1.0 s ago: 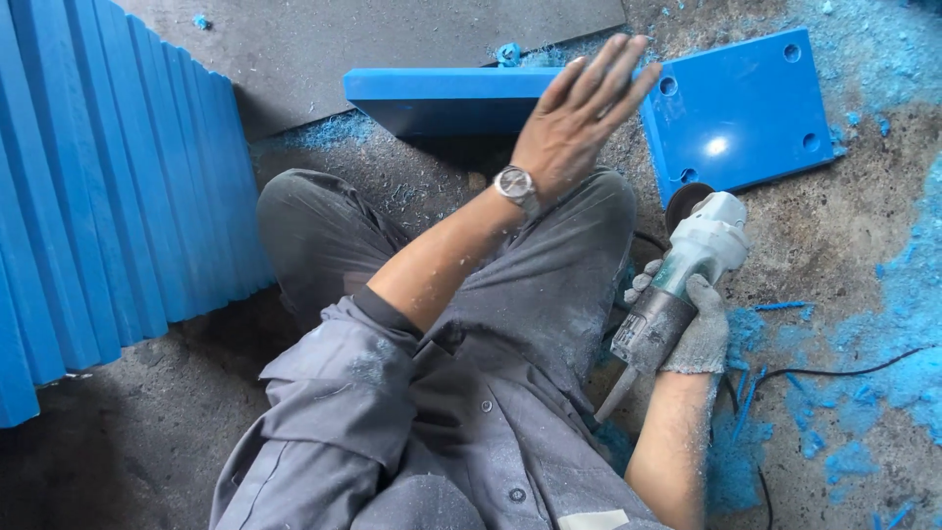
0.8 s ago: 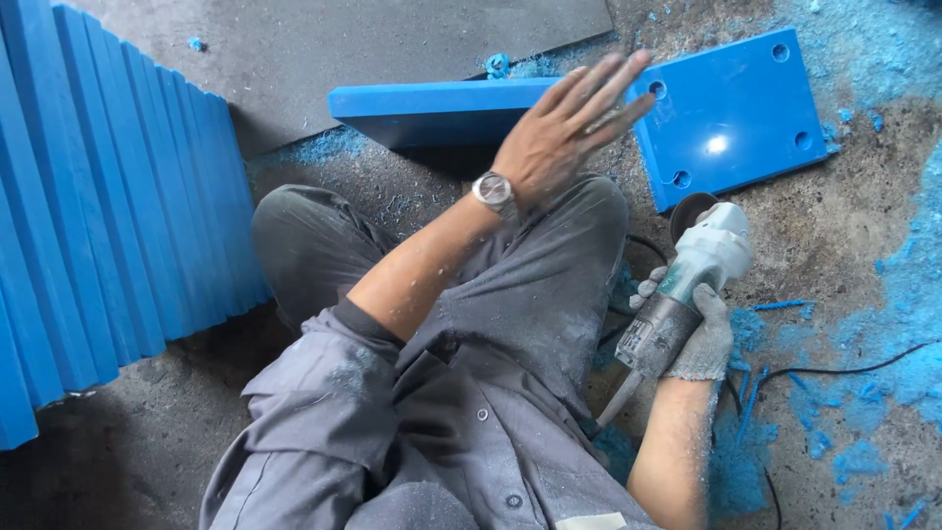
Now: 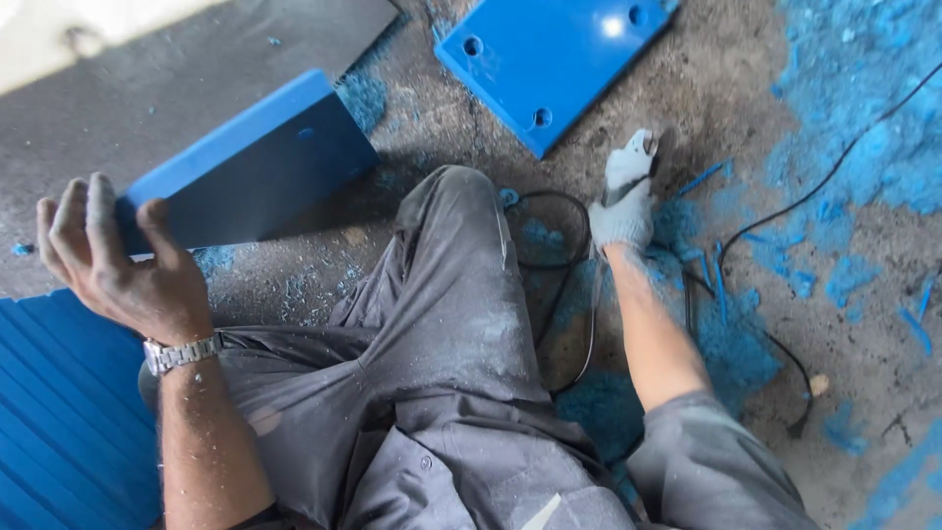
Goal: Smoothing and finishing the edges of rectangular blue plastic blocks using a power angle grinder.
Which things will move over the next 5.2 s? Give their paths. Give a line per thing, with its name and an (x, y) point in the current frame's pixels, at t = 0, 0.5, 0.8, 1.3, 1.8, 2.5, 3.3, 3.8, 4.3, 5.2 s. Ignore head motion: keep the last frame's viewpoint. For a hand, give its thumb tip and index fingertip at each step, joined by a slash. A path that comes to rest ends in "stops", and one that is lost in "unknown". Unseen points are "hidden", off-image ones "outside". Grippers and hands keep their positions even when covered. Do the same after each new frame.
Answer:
angle grinder: (629, 177) (624, 181) (616, 179) (613, 207) stops
blue plastic block with holes: (243, 169) (251, 184) (245, 172) (309, 259) (286, 316) outside outside hidden hidden hidden
blue plastic block with holes: (556, 44) (556, 44) (556, 44) (556, 44) (556, 44) (556, 44) (556, 44) (556, 44) (537, 116) (497, 142)
left hand: (159, 219)/(112, 194) (160, 234)/(117, 202) (151, 221)/(105, 186) (195, 333)/(165, 348) (203, 497)/(177, 450) outside outside (167, 497)/(162, 488) (301, 446)/(298, 432) (321, 391)/(321, 380)
right hand: (593, 206)/(642, 185) (598, 212)/(644, 177) (588, 212)/(624, 171) (456, 202)/(442, 214) (409, 300)/(403, 282) outside (110, 511)/(143, 470) (480, 209)/(500, 201) (488, 226)/(510, 203) (479, 246)/(498, 224)

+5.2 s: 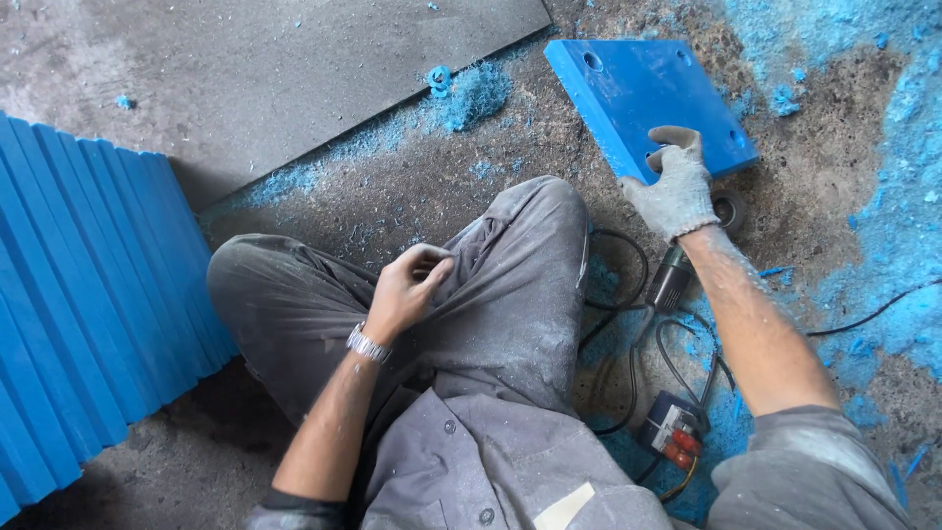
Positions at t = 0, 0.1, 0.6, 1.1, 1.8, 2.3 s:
angle grinder: (686, 258) (686, 258) (686, 258) (686, 258) (695, 218) (690, 234)
blue plastic block with holes: (652, 110) (635, 116) (601, 150) (495, 179) (429, 165) (397, 174)
left hand: (449, 264)/(446, 258) (468, 242)/(466, 237) (506, 128)/(532, 106) (437, 244)/(433, 206) (382, 207)/(329, 177) (362, 204)/(304, 178)
right hand: (628, 188)/(655, 173) (624, 195)/(651, 178) (575, 240)/(598, 222) (561, 221)/(575, 205) (653, 206)/(670, 215) (655, 248)/(699, 257)

